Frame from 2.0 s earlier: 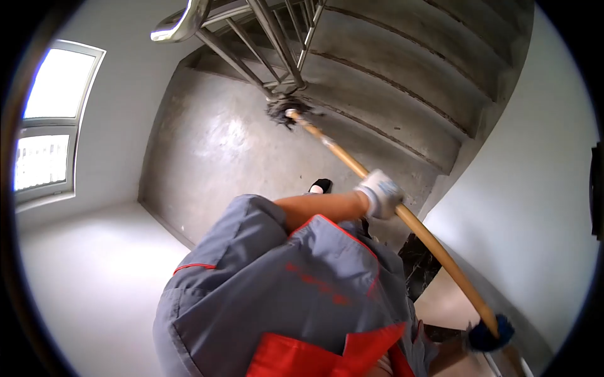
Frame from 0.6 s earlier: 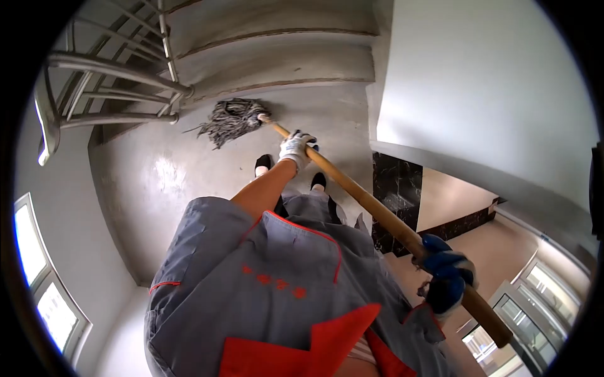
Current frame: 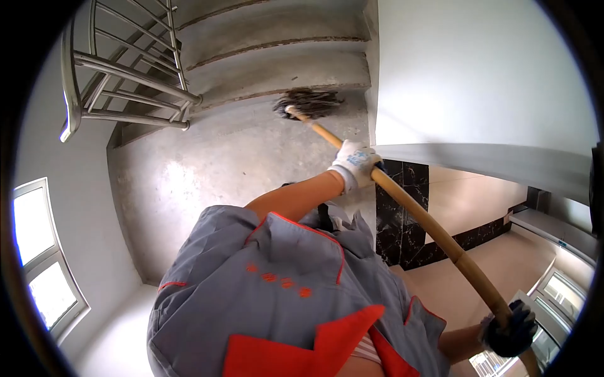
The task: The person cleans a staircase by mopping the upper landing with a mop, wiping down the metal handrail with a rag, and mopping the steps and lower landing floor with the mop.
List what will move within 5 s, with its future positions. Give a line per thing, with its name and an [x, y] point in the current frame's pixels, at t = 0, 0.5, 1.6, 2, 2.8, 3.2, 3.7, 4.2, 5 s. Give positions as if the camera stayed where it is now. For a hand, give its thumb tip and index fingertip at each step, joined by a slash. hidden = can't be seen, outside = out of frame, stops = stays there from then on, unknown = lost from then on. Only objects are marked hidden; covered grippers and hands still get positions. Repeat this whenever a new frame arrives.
string mop with wooden handle: [336, 142] [232, 194] [373, 169] [351, 199] [292, 254] [379, 217] [413, 198] [298, 242] [203, 260]
left hand: [373, 178]/[375, 168] [243, 191]/[238, 185] [395, 185]/[393, 176] [392, 214]/[386, 203] [294, 243]/[288, 238] [379, 210]/[377, 200] [449, 219]/[445, 211] [340, 218]/[333, 215] [234, 235]/[228, 231]
right hand: [525, 305]/[528, 307] [385, 203]/[385, 183] [532, 285]/[536, 278] [555, 273]/[552, 272] [365, 262]/[367, 260] [547, 227]/[548, 229] [571, 281]/[569, 282] [523, 194]/[521, 198] [175, 287]/[199, 281]

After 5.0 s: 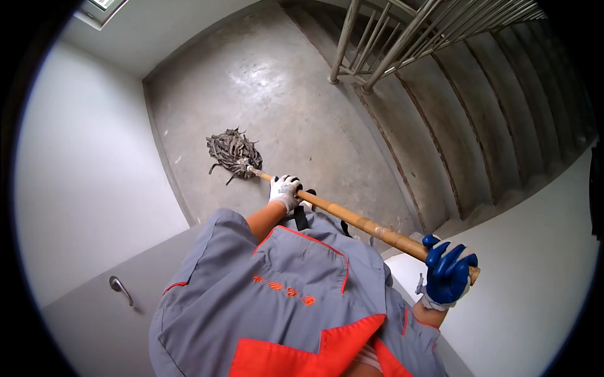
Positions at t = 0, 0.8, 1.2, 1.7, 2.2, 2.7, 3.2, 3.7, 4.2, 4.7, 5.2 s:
string mop with wooden handle: [306, 196] [388, 145] [414, 207] [436, 283] [436, 261] [373, 225] [329, 188] [305, 173] [306, 129] [237, 18] [289, 47]
left hand: [299, 197]/[299, 188] [372, 148]/[377, 143] [397, 204]/[400, 197] [424, 313]/[424, 308] [410, 286]/[413, 277] [345, 223]/[349, 199] [261, 197]/[257, 200] [308, 166]/[307, 179] [320, 124]/[324, 134] [287, 40]/[290, 48] [316, 68]/[316, 70]
right hand: [466, 267]/[451, 272] [476, 287]/[463, 289] [473, 314]/[475, 325] unknown

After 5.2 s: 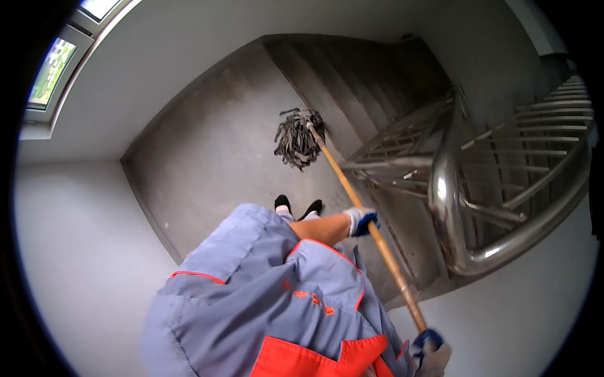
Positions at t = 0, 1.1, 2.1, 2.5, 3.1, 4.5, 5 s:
string mop with wooden handle: [356, 200] [238, 87] [258, 77] [234, 87] [181, 68] [205, 46] [254, 15]
left hand: [376, 214]/[376, 216] [267, 88]/[269, 91] [267, 110]/[274, 120] [252, 86]/[257, 92] [198, 61]/[210, 65] [221, 50]/[230, 48] [284, 19]/[291, 20]
right hand: [425, 341]/[431, 335] [312, 101]/[325, 95] [381, 95]/[377, 89] [379, 100]/[366, 87] outside outside outside

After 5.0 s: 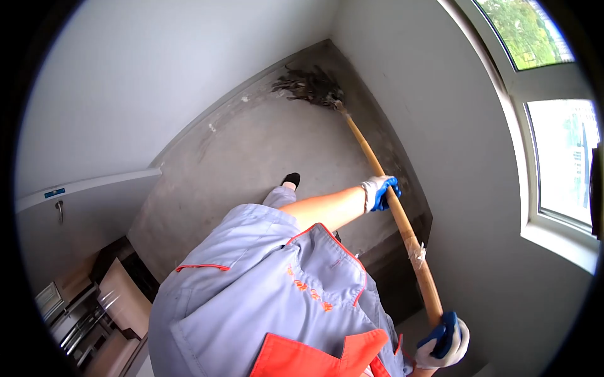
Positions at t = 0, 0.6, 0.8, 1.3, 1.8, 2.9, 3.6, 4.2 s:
string mop with wooden handle: [377, 170] [397, 181] [366, 181] [249, 205] [204, 307] [364, 163] [320, 190] [184, 247]
left hand: [397, 178]/[396, 185] [406, 204]/[407, 194] [388, 203]/[387, 197] [303, 200]/[301, 192] [254, 275]/[252, 269] [385, 195]/[381, 188] [345, 214]/[345, 209] [233, 241]/[228, 243]
right hand: [442, 332]/[453, 319] [489, 332]/[497, 315] [505, 313]/[509, 297] [483, 315]/[486, 282] outside/[408, 369] [467, 344]/[468, 332] [479, 338]/[493, 321] [370, 301]/[373, 281]

